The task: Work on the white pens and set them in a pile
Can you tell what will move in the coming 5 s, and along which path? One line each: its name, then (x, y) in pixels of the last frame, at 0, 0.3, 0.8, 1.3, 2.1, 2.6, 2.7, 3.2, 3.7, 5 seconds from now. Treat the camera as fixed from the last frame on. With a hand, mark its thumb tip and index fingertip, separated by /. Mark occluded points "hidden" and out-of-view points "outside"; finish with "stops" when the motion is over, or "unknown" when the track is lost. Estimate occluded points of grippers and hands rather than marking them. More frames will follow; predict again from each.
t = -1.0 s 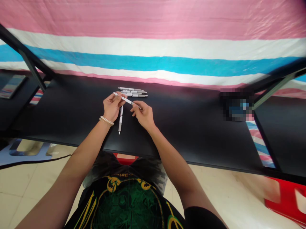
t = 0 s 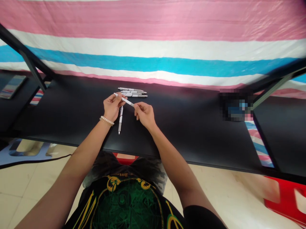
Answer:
white pen with gray grip: (127, 101) (128, 101) (118, 107) (115, 107) (125, 101) (130, 102) stops
left hand: (121, 93)/(122, 94) (122, 94)/(122, 94) (109, 90)/(111, 101) (106, 93)/(107, 103) (116, 91)/(123, 97) (121, 99)/(122, 99) (121, 98)/(121, 98) (115, 164)/(118, 166) (90, 160)/(87, 162) (97, 167)/(91, 162)
right hand: (133, 104)/(133, 107) (134, 104)/(132, 109) (127, 109)/(127, 112) (129, 108)/(129, 112) (132, 109)/(130, 107) (137, 106)/(135, 104) (138, 106)/(136, 104) (139, 107)/(136, 105) (138, 108)/(136, 106) (137, 109)/(135, 108)

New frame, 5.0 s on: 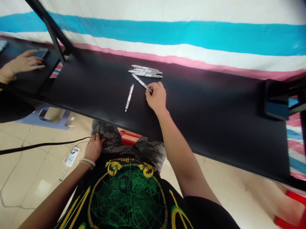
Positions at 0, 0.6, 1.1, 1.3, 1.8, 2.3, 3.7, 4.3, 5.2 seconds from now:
white pen with gray grip: (142, 83) (142, 84) (141, 85) (141, 84) (140, 85) hidden (136, 70) (137, 73) (138, 72)
left hand: (104, 139)/(99, 134) (99, 141)/(102, 138) (100, 143)/(101, 144) (101, 140)/(103, 136) (122, 143)/(122, 142) (195, 77)/(190, 79) (132, 62)/(132, 65) (135, 65)/(135, 66) (133, 63)/(134, 66)

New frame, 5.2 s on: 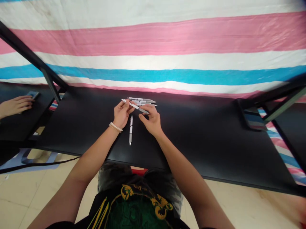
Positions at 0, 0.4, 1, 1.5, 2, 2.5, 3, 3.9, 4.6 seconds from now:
white pen with gray grip: (135, 107) (137, 108) (135, 107) (138, 110) (137, 109) (136, 108) (136, 108) (136, 109) (123, 114)
left hand: (130, 100)/(130, 101) (133, 102)/(133, 104) (129, 100)/(130, 101) (134, 103)/(135, 104) (133, 102)/(134, 103) (131, 101)/(131, 102) (131, 101)/(131, 103) (132, 101)/(132, 103) (114, 98)/(116, 109)
right hand: (140, 112)/(140, 107) (140, 112)/(139, 107) (142, 112)/(139, 110) (141, 114)/(143, 107) (140, 113)/(144, 106) (141, 112)/(141, 111) (141, 113)/(141, 112) (140, 113)/(139, 113) (142, 110)/(140, 114)

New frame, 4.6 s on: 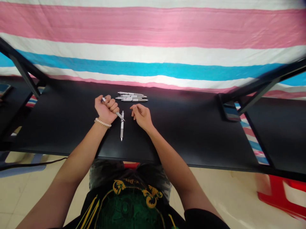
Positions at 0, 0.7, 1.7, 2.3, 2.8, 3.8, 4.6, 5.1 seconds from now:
white pen with gray grip: (113, 109) (112, 108) (113, 108) (114, 107) (120, 102) (132, 102) stops
white pen with gray grip: (122, 126) (122, 126) (122, 126) (122, 126) (122, 126) (122, 126) (132, 106) (126, 104)
left hand: (103, 93)/(106, 104) (100, 93)/(104, 104) (98, 91)/(108, 101) (97, 90)/(107, 101) (102, 89)/(113, 96) unknown
right hand: (133, 104)/(131, 109) (131, 107)/(130, 111) (127, 111)/(128, 109) (124, 123)/(123, 113) (130, 109)/(129, 108) (130, 121)/(122, 119) (132, 109)/(130, 102) (130, 108)/(128, 108)

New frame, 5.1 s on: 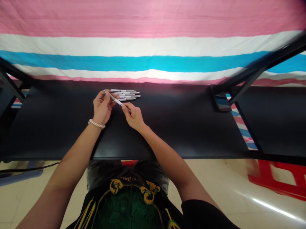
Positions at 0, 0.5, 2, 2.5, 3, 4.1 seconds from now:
white pen with gray grip: (118, 101) (123, 101) (118, 106) (118, 106) (119, 105) (135, 101)
left hand: (109, 90)/(110, 92) (110, 91)/(113, 92) (111, 92)/(114, 96) (111, 92)/(112, 101) (111, 91)/(114, 96) (120, 99)/(119, 108)
right hand: (122, 106)/(121, 106) (126, 101)/(125, 104) (119, 108)/(118, 114) (119, 108)/(123, 118) (120, 107)/(122, 116) (133, 97)/(128, 100)

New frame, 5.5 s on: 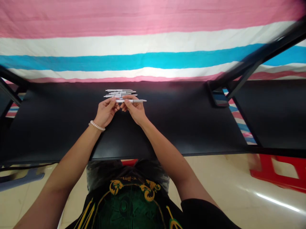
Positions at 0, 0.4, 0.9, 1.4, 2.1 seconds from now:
white pen with gray grip: (130, 101) (113, 96) (112, 101) (111, 100) (113, 101)
left hand: (116, 97)/(119, 99) (102, 91)/(105, 92) (108, 93)/(108, 95) (107, 92)/(106, 95) (109, 93)/(109, 96)
right hand: (125, 100)/(123, 98) (127, 98)/(124, 98) (120, 108)/(117, 111) (120, 104)/(117, 104) (118, 106)/(118, 102)

